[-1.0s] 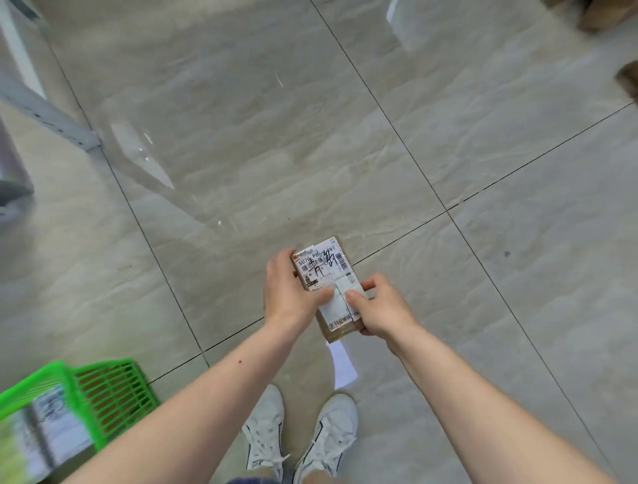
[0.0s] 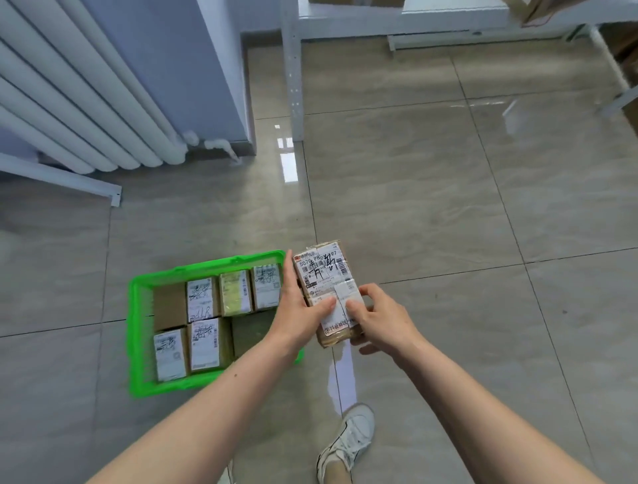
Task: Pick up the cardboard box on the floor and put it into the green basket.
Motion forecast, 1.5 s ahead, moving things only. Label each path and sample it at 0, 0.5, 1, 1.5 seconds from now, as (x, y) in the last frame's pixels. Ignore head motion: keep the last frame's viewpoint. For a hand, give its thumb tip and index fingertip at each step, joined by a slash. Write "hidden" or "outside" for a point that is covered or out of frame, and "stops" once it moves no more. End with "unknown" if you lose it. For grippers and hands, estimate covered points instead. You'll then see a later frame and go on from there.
small cardboard box with white shipping label: (330, 291) (229, 358) (244, 341) (254, 336)
left hand: (331, 302)/(290, 248) (214, 357)/(194, 352) (232, 347)/(215, 334) (238, 339)/(231, 324)
right hand: (351, 302)/(349, 296) (253, 364)/(258, 344) (263, 335)/(270, 327) (268, 335)/(274, 326)

